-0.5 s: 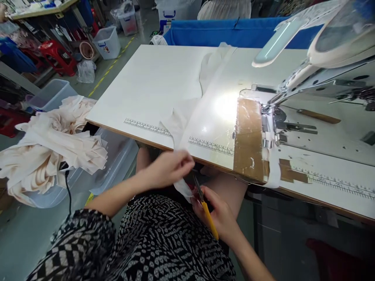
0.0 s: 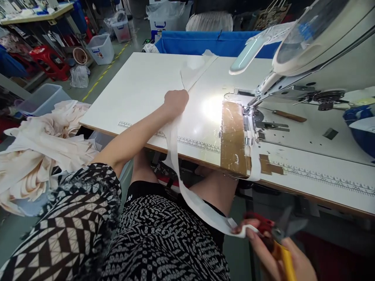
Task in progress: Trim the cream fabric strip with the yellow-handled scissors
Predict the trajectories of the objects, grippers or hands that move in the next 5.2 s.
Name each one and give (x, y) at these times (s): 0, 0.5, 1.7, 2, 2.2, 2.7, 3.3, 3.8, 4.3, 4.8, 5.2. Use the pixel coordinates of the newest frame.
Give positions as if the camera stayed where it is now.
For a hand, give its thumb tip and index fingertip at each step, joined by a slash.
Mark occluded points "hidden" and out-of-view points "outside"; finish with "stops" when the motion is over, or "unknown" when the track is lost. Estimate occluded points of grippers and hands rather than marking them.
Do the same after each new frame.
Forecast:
yellow-handled scissors: (224, 218) (251, 234) (192, 197) (193, 198) (197, 209) (220, 211) (200, 200) (192, 197) (189, 195) (191, 193) (197, 196)
cream fabric strip: (174, 129) (192, 133) (195, 136) (200, 132) (200, 131) (164, 111) (155, 117) stops
left hand: (187, 106)/(186, 106) (172, 178)/(168, 181) (173, 177)/(171, 185) (169, 175)/(169, 173) (175, 166)/(174, 164) (146, 176)/(149, 173) (174, 180)/(171, 186) (169, 176)/(168, 183) (171, 178)/(169, 184) (172, 178)/(170, 184) (161, 153)/(157, 147)

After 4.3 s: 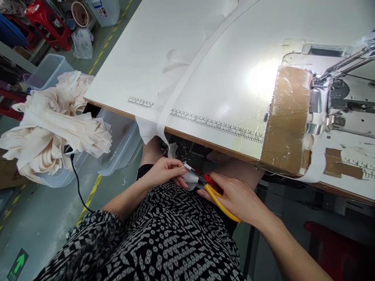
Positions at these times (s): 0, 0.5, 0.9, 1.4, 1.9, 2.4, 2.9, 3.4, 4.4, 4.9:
yellow-handled scissors: (210, 187) (212, 185) (223, 192) (233, 208) (242, 225) (209, 192) (206, 190) (203, 187) (224, 199) (214, 188)
cream fabric strip: (173, 92) (173, 92) (171, 90) (176, 118) (209, 111) (214, 105) (215, 105) (217, 105) (164, 89) (166, 94)
left hand: (192, 169)/(186, 174) (192, 169)/(187, 173) (180, 139)/(176, 131) (166, 112)/(164, 117) (189, 172)/(184, 174) (184, 173)/(181, 177) (183, 172)/(180, 175) (183, 172)/(180, 176) (190, 175)/(188, 176) (185, 166)/(183, 172)
right hand: (198, 187)/(217, 192) (199, 185)/(214, 190) (206, 183)/(209, 188) unknown

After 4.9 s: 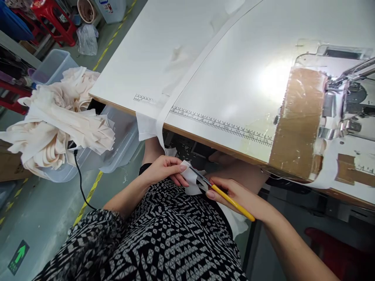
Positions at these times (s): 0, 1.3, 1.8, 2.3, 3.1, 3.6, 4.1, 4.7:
yellow-handled scissors: (218, 190) (225, 193) (245, 210) (264, 227) (206, 185) (202, 183) (212, 197) (232, 204)
cream fabric strip: (173, 92) (176, 86) (160, 104) (204, 103) (214, 102) (214, 103) (217, 103) (168, 94)
left hand: (190, 167)/(187, 173) (185, 140)/(181, 132) (160, 94)/(159, 98) (181, 163)/(178, 167) (181, 166)/(179, 171) (182, 167)/(178, 172) (190, 148)/(186, 146) (189, 184)/(193, 182)
right hand: (202, 192)/(216, 196) (208, 183)/(211, 187) unknown

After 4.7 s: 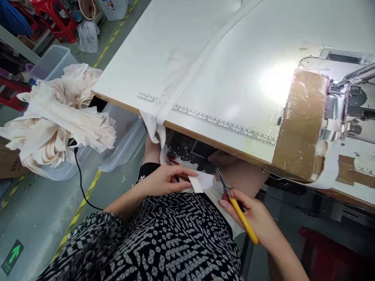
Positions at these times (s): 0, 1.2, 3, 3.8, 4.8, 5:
yellow-handled scissors: (235, 204) (214, 188) (242, 219) (209, 186) (212, 193) (227, 203)
cream fabric strip: (173, 92) (180, 93) (212, 103) (216, 104) (217, 103) (202, 97)
left hand: (193, 183)/(196, 182) (194, 165)/(188, 172) (193, 169)/(187, 173) (187, 166)/(183, 171) (188, 149)/(185, 142) (165, 140)/(167, 144)
right hand: (218, 199)/(230, 207) (202, 187)/(220, 192) (226, 217)/(232, 221) (198, 184)/(219, 189) (199, 189)/(217, 195) (212, 196)/(229, 204)

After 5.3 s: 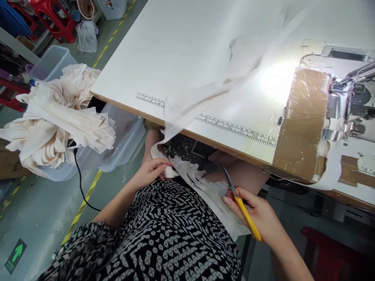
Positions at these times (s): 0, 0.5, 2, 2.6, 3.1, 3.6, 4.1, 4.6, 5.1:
yellow-handled scissors: (239, 202) (225, 194) (246, 201) (244, 214) (243, 224) (216, 190) (212, 189) (208, 185) (238, 214)
cream fabric strip: (196, 101) (198, 106) (206, 94) (199, 116) (214, 100) (214, 99) (214, 100) (215, 99) (209, 100)
left hand: (166, 166)/(168, 165) (198, 171)/(192, 177) (214, 143)/(214, 138) (196, 107)/(193, 115) (190, 173)/(186, 176) (186, 170)/(185, 174) (187, 169)/(185, 175) (186, 167)/(184, 171) (173, 148)/(175, 152)
right hand: (222, 198)/(234, 206) (207, 194)/(219, 198) (220, 186)/(222, 189) unknown

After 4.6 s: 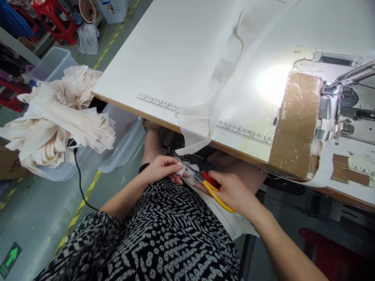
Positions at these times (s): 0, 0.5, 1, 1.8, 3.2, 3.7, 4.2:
yellow-handled scissors: (207, 183) (236, 211) (233, 204) (219, 188) (221, 185) hidden hidden
cream fabric strip: (214, 100) (208, 101) (153, 92) (149, 95) (148, 88) (162, 109) (192, 103)
left hand: (186, 166)/(183, 170) (173, 147)/(174, 151) (188, 176)/(194, 176) (192, 163)/(187, 169) (197, 153)/(195, 151) (158, 94)/(158, 101) (181, 166)/(177, 171)
right hand: (197, 182)/(216, 188) (217, 203)/(235, 211) (214, 199)/(228, 206) (203, 190)/(218, 193) (204, 180)/(208, 183) unknown

